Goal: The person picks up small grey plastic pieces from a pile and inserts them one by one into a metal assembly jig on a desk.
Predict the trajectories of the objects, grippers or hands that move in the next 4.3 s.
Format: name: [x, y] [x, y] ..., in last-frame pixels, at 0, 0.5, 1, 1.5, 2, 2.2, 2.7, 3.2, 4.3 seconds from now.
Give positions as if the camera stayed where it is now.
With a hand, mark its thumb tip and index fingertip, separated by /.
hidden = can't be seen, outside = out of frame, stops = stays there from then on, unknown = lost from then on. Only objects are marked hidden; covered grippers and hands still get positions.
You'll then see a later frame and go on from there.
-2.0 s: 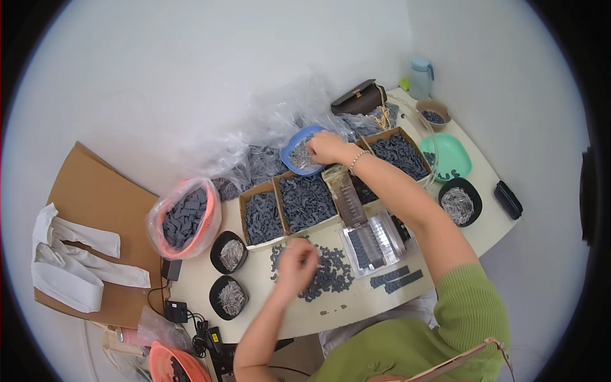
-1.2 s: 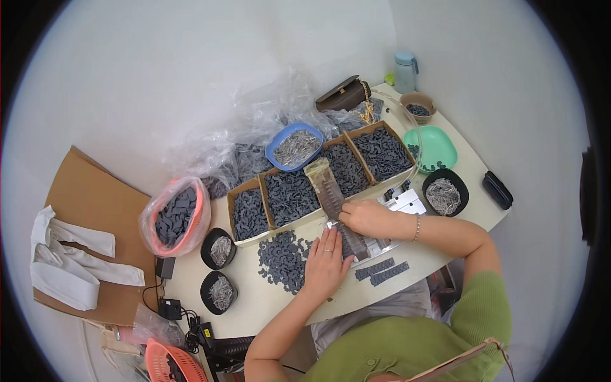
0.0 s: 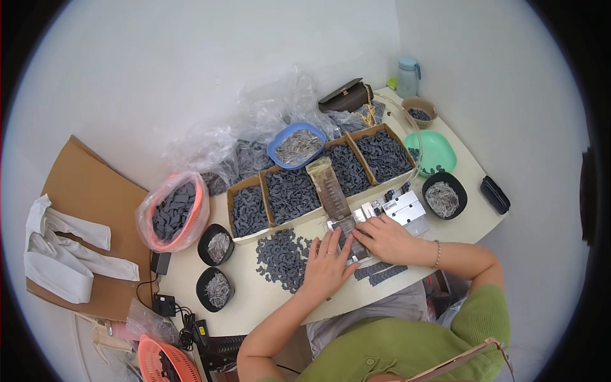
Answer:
hinged brown jig lid: [327, 188] [327, 188] [327, 188] [327, 188] [327, 188] [327, 188] [327, 188] [327, 188] [351, 237]
left hand: [356, 264]/[351, 236] [351, 259]/[345, 231] [346, 246]/[344, 224] [352, 258]/[348, 235] [359, 260]/[343, 232] [358, 259]/[345, 232] [349, 257]/[339, 234] [358, 262]/[351, 240] [318, 247]/[316, 235]
right hand: [368, 243]/[357, 230] [367, 241]/[354, 224] [364, 253]/[356, 230] [314, 149]/[310, 146] [310, 151]/[309, 148] [308, 154]/[308, 151] [329, 180]/[331, 178] [349, 208]/[345, 198] [368, 275]/[359, 271]

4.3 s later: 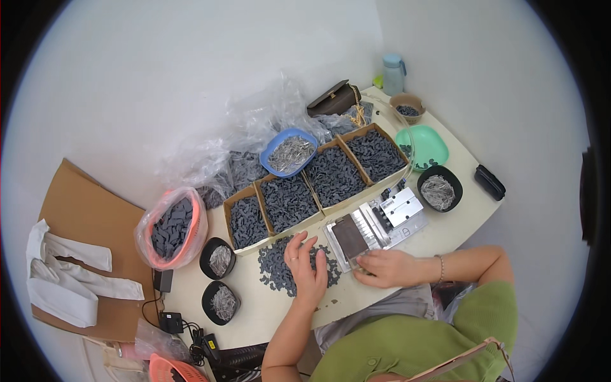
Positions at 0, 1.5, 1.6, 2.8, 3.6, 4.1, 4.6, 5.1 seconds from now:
hinged brown jig lid: [350, 239] [324, 192] stops
left hand: [319, 252]/[315, 240] [251, 215]/[247, 211] [251, 215]/[248, 211] [299, 209]/[299, 203] [347, 259]/[345, 250] [307, 250]/[307, 244] [344, 249]/[342, 242] [358, 267]/[343, 244]
right hand: [371, 275]/[361, 271] [372, 176]/[367, 173] [371, 180]/[367, 177] [362, 266]/[355, 260] [345, 199]/[340, 195] [353, 260]/[352, 249] [349, 237]/[344, 231] [305, 243]/[303, 241]

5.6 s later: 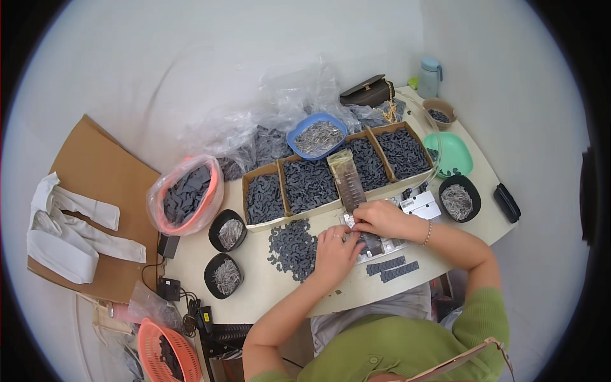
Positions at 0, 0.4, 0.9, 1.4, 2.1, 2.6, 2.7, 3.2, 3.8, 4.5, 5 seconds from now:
left hand: [361, 248]/[358, 231] [359, 253]/[358, 246] [306, 236]/[306, 232] [317, 226]/[316, 223] [342, 251]/[349, 238] [309, 244]/[309, 239] [312, 246]/[311, 238] [346, 226]/[344, 220] [351, 224]/[351, 219] [279, 251]/[275, 239] [223, 274]/[220, 275]
right hand: [357, 228]/[361, 222] [367, 238]/[362, 231] [368, 238]/[362, 232] [336, 243]/[333, 240] [364, 235]/[356, 226] [422, 166]/[418, 160] [441, 152]/[440, 148] [446, 145]/[445, 138] [370, 214]/[365, 206] [370, 228]/[364, 220] [451, 204]/[452, 198]

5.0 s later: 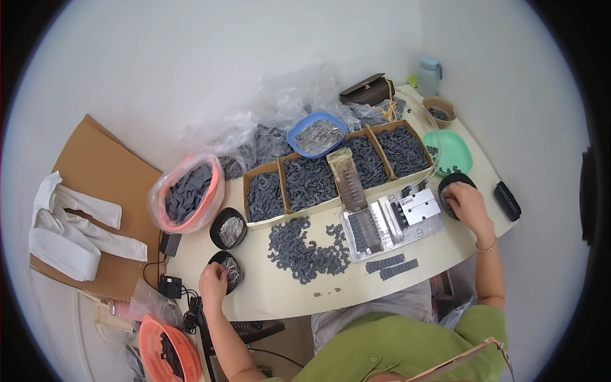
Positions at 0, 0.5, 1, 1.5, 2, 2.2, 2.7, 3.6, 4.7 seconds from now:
left hand: [223, 273]/[220, 274] [217, 266]/[216, 263] [359, 255]/[365, 247] [367, 266]/[370, 245] [368, 266]/[371, 245] [366, 266]/[369, 243] [347, 261]/[348, 241] [231, 234]/[229, 233] [360, 245]/[362, 237]
right hand: [450, 202]/[451, 196] [455, 195]/[457, 191] [376, 242]/[370, 238] [388, 251]/[377, 241] [388, 249]/[382, 241] [383, 252]/[380, 244] [381, 264]/[377, 242] [328, 146]/[331, 141] [355, 204]/[356, 201]

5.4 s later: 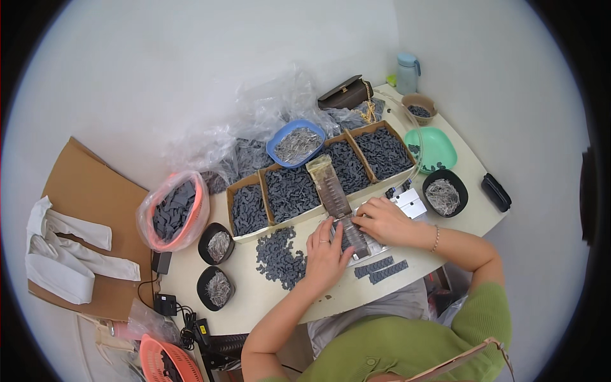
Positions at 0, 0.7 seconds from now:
left hand: [351, 249]/[342, 226] [342, 237]/[343, 221]

